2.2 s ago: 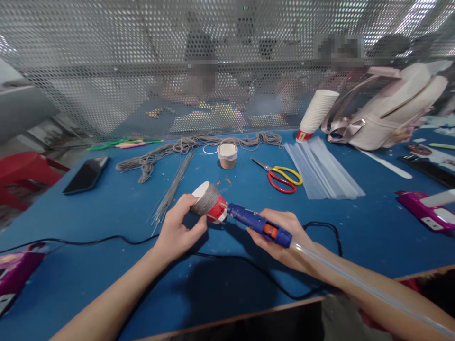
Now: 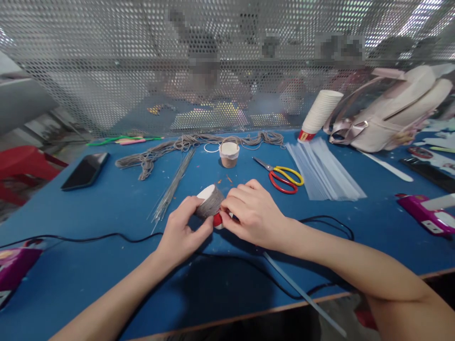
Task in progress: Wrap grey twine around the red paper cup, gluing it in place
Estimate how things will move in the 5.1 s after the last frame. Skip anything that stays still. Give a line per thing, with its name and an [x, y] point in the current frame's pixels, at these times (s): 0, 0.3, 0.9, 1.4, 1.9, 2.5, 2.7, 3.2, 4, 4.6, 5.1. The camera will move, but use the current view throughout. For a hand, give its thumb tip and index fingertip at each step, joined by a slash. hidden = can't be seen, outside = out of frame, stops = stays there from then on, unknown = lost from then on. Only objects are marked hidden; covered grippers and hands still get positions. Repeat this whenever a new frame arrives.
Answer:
red paper cup wrapped in grey twine: [213, 206] [213, 207] [212, 208] [213, 210] [208, 208] [213, 201] [216, 201] [218, 197] [218, 203] [219, 206] [217, 201]
left hand: [209, 215]/[208, 214] [209, 216]/[207, 216] [212, 218]/[207, 221] [210, 216]/[205, 219] [203, 210]/[198, 212] [205, 209]/[209, 196] [208, 211]/[214, 198] [212, 204]/[216, 196] [212, 209]/[213, 202] [219, 214]/[218, 208] [213, 210]/[212, 202]
right hand: [221, 211]/[227, 214] [222, 210]/[229, 214] [223, 212]/[229, 216] [226, 208]/[230, 213] [214, 226]/[216, 185] [217, 221]/[215, 179] [216, 222]/[216, 179] [231, 211]/[227, 189] [234, 214]/[228, 207] [234, 211]/[230, 210] [253, 229]/[242, 226]

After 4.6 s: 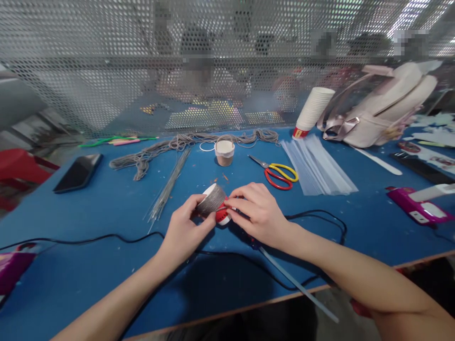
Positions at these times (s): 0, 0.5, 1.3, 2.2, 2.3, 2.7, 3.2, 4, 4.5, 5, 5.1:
red paper cup wrapped in grey twine: [215, 204] [213, 199] [211, 197] [206, 192] [206, 192] [208, 193] [209, 194] [211, 198] stops
blue hot glue gun: [252, 239] [252, 239] hidden [256, 212] [254, 213] [247, 218] [247, 220] [254, 214] [257, 213] [259, 212] [255, 219]
left hand: [215, 212]/[214, 205] [209, 208]/[207, 200] [208, 210]/[206, 202] [201, 201]/[198, 194] [202, 202]/[199, 195] [205, 206]/[202, 199] [206, 206]/[204, 200] [205, 209]/[205, 201] stops
right hand: [229, 208]/[226, 208] [248, 225]/[238, 222] [219, 215]/[223, 218] [267, 225]/[251, 213] unknown

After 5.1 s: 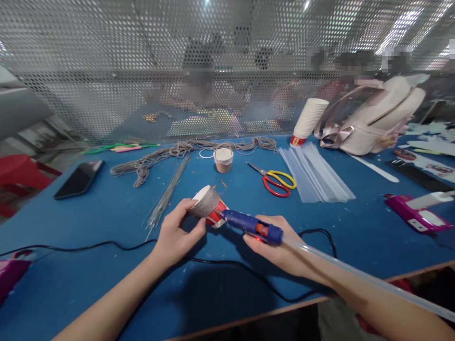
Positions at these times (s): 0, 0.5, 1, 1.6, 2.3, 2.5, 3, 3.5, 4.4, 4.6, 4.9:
red paper cup wrapped in grey twine: [211, 207] [210, 204] [212, 207] [211, 208] [211, 209] [209, 205] [203, 198] [206, 206] [211, 212] stops
blue hot glue gun: [252, 226] [244, 235] [258, 215] [258, 219] [258, 221] [259, 241] [244, 240] [245, 247] stops
left hand: [201, 218]/[202, 209] [202, 217]/[203, 208] [201, 218]/[203, 211] [200, 219]/[201, 210] [200, 220]/[202, 211] [201, 214]/[201, 206] [197, 207]/[196, 200] [205, 216]/[205, 207] [207, 220]/[209, 210] stops
right hand: [246, 237]/[261, 242] [243, 243]/[253, 247] [249, 228]/[265, 235] [251, 230]/[268, 239] [250, 235]/[268, 240] [252, 251]/[261, 251] [257, 240]/[250, 234] [215, 214]/[221, 215] [218, 209]/[224, 212] stops

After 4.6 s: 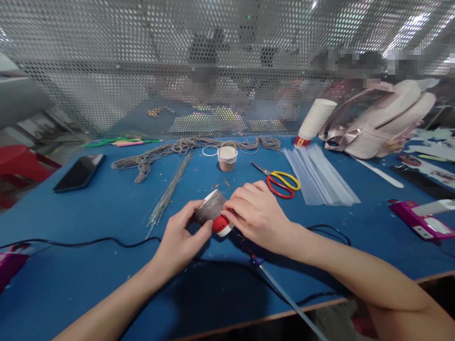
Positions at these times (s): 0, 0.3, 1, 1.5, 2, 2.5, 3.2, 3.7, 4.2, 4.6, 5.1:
red paper cup wrapped in grey twine: [215, 211] [216, 212] [218, 218] [218, 220] [220, 226] [222, 223] [221, 223] [221, 223] [196, 191] [189, 190] [184, 193]
left hand: [210, 220]/[212, 209] [211, 220]/[213, 210] [209, 225]/[213, 213] [209, 223]/[212, 212] [211, 225]/[217, 214] [208, 224]/[217, 209] [208, 223]/[216, 205] [208, 224]/[216, 207] [190, 203]/[201, 196] [189, 192]/[196, 187] [50, 177]/[87, 191]
right hand: [223, 209]/[228, 212] [223, 211]/[230, 213] [226, 216]/[234, 217] [232, 203]/[237, 206] [225, 219]/[221, 206] [228, 214]/[221, 203] [230, 217]/[222, 203] [231, 216]/[221, 204] [243, 197]/[233, 193] [252, 207]/[244, 206] [257, 204]/[250, 205]

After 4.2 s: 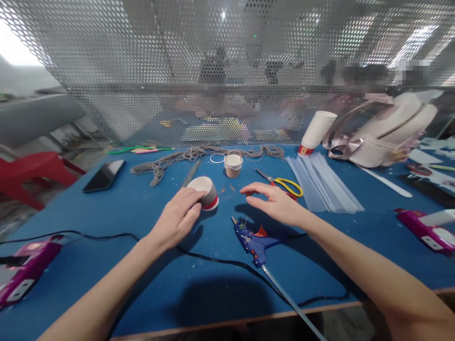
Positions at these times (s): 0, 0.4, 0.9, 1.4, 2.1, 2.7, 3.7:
red paper cup wrapped in grey twine: [205, 193] [199, 193] [193, 195] stops
left hand: [200, 203]/[210, 198] [199, 194]/[205, 190] [95, 177]/[119, 189] [124, 192]/[128, 199] [147, 191]/[159, 187] [170, 137]/[171, 136] [222, 122]/[222, 120]
right hand: [247, 200]/[238, 196] [255, 210]/[249, 209] [260, 207]/[254, 208] [270, 202]/[272, 209] [264, 198]/[258, 201] [246, 156]/[247, 152] [226, 95]/[223, 90]

